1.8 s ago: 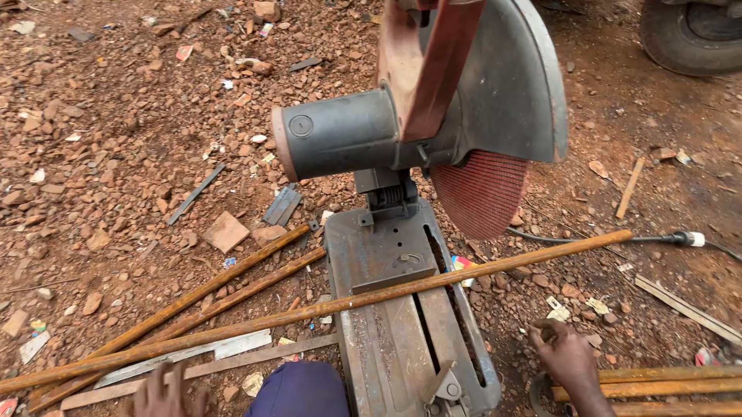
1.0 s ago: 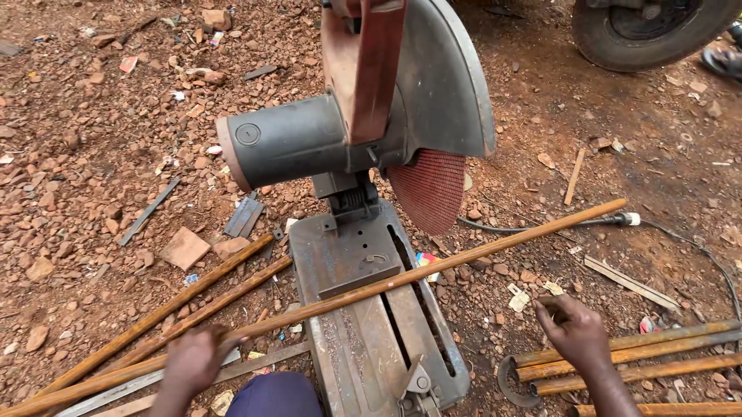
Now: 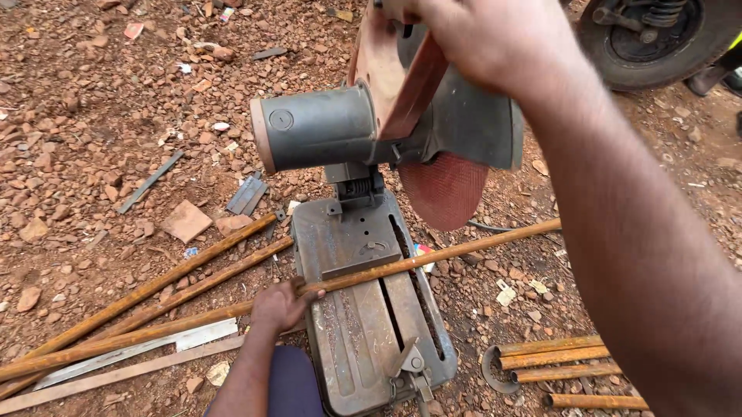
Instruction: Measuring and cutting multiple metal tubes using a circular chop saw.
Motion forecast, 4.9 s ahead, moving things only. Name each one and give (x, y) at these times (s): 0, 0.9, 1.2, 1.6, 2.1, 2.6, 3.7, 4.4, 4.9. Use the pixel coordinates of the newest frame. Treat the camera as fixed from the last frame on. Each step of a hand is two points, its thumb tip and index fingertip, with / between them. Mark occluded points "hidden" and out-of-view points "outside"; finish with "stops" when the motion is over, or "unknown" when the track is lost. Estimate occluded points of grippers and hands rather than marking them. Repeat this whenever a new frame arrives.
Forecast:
long rusty metal tube: (290, 294) (284, 288) (267, 293) (264, 293) (262, 294) (263, 293) (264, 295) (221, 304) (219, 302)
chop saw head with red handle: (397, 114) (433, 201) (433, 196) (432, 200) (433, 202) (432, 207) (432, 224) (428, 208) (407, 128)
right hand: (417, 12)/(425, 20) (462, 297)/(477, 215) (467, 280)/(477, 201) (462, 285)/(474, 205) (463, 289)/(474, 210) (459, 291)/(472, 216) (461, 334)/(464, 277) (466, 313)/(463, 237) (469, 56)/(483, 49)

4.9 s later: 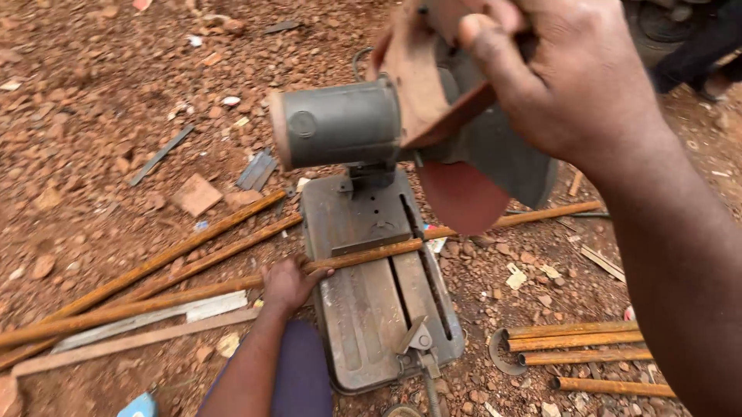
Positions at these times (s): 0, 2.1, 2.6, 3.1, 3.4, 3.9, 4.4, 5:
long rusty metal tube: (226, 287) (366, 260) (366, 260) (342, 279) (334, 272) (265, 295) stops
chop saw head with red handle: (420, 110) (410, 87) stops
blue tape measure: (138, 408) hidden hidden hidden hidden (150, 413) (160, 370) (387, 350)
right hand: (496, 30)/(512, 22) (657, 372)/(660, 389) (659, 343)/(658, 352) (600, 324)/(610, 325) (507, 322)/(511, 314) (493, 305)/(495, 296) (393, 283)/(385, 268) (394, 344)/(387, 324)

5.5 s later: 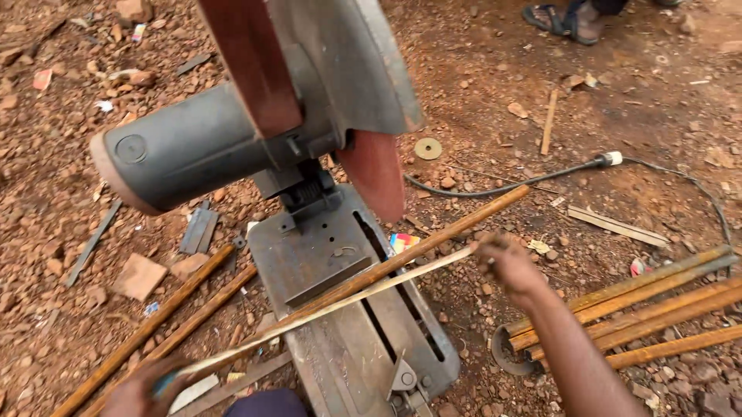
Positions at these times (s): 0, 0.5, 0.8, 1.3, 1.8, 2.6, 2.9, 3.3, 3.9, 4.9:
long rusty metal tube: (330, 298) (330, 298) (330, 298) (330, 298) (330, 298) (330, 298) (330, 298) (330, 298) (330, 298) (270, 331)
blue tape measure: (166, 382) (207, 358) (208, 358) (182, 384) (177, 382) (181, 381) (180, 381) (195, 392) outside outside
small white chalk piece: hidden hidden hidden hidden hidden (249, 346) (280, 340) (321, 333) (391, 322) hidden
right hand: (474, 248)/(478, 251) (483, 202)/(483, 209) (480, 202)/(486, 213) (382, 353)/(377, 356) (285, 357)/(287, 349) (255, 351)/(259, 345) (268, 375)/(271, 366) outside/(290, 411) (394, 325)/(395, 321) (494, 283)/(494, 290)

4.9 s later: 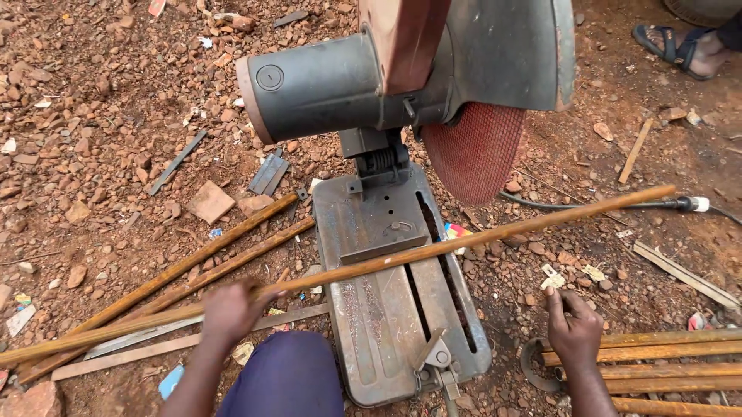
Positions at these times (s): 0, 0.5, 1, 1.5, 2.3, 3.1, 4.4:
long rusty metal tube: (330, 276) (325, 275) (309, 279) (317, 273) (293, 276) (291, 277) (274, 283)
chop saw head with red handle: (417, 79) (417, 79) (421, 124) (424, 170) (425, 189) (419, 191) (431, 212)
left hand: (279, 295)/(256, 290) (337, 274)/(295, 256) (339, 276)/(320, 267) (343, 273)/(326, 266) (346, 273)/(328, 262) (345, 271)/(327, 264) (347, 268)/(330, 277)
right hand: (551, 291)/(548, 298) (637, 97)/(626, 108) unknown

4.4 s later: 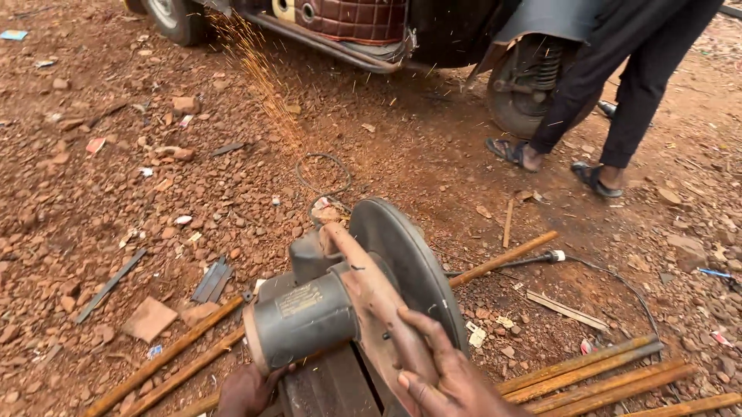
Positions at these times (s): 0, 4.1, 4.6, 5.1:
long rusty metal tube: (206, 404) hidden (280, 369) (261, 382)
chop saw head with red handle: (365, 295) (330, 196) stops
right hand: (404, 375)/(409, 311) (595, 366)/(598, 372) (459, 408)/(458, 397) (432, 376)/(436, 365)

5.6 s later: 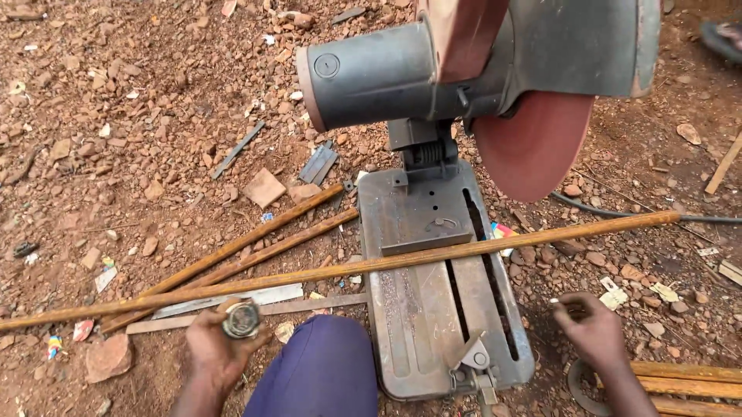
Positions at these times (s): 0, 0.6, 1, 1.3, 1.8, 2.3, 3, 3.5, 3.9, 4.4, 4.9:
blue tape measure: (241, 320) (463, 308) (339, 264) (308, 272) (334, 264) (323, 268) (317, 270) (316, 269) (314, 270) (328, 271) (287, 309)
small white chalk piece: (554, 301) hidden hidden hidden hidden hidden hidden (353, 270) hidden hidden hidden
left hand: (226, 309)/(240, 300) (468, 316)/(463, 277) (344, 277)/(339, 244) (299, 282)/(295, 277) (322, 271)/(319, 269) (333, 269)/(330, 267) (334, 272)/(329, 269) (337, 272)/(332, 270) (336, 273)/(331, 272) (354, 268)/(344, 248) (308, 304)/(303, 314)
right hand: (557, 313)/(561, 304) (455, 326)/(458, 315) (601, 279)/(607, 276) (661, 233)/(661, 233) (651, 219)/(650, 232) (519, 264)/(511, 261) (369, 278)/(370, 269) (353, 277)/(357, 270) (365, 306)/(366, 302) (377, 350)/(378, 344) (425, 369)/(426, 367)

